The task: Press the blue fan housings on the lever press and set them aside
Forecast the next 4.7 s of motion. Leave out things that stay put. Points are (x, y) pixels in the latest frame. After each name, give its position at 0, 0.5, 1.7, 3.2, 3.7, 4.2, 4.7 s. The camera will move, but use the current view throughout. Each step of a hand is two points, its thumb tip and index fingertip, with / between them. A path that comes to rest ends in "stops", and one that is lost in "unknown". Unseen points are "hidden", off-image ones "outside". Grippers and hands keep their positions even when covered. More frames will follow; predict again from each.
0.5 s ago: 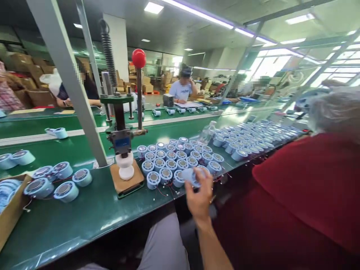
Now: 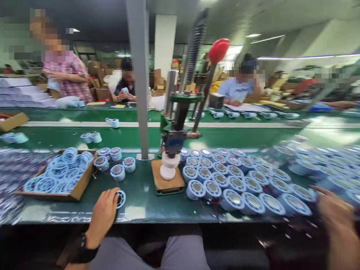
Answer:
blue fan housing: (119, 200) (121, 201) (143, 202) (169, 170) (167, 172) (167, 172) (170, 169)
blue plastic grille ring: (119, 198) (122, 199) (132, 198) hidden hidden hidden hidden
press lever with red knob: (207, 86) (207, 86) (207, 86) (207, 89) (208, 92) (210, 94) (208, 89)
blue fan housing: (96, 137) (96, 137) (96, 137) (96, 137) (96, 137) (96, 137) (123, 136)
blue fan housing: (87, 138) (87, 138) (87, 138) (87, 138) (87, 138) (87, 138) (114, 137)
left hand: (115, 195)/(118, 192) (120, 206)/(125, 191) (132, 203)/(128, 185) (174, 171)/(172, 160) (122, 175)/(126, 163) (124, 167)/(126, 162) (122, 139)/(120, 129)

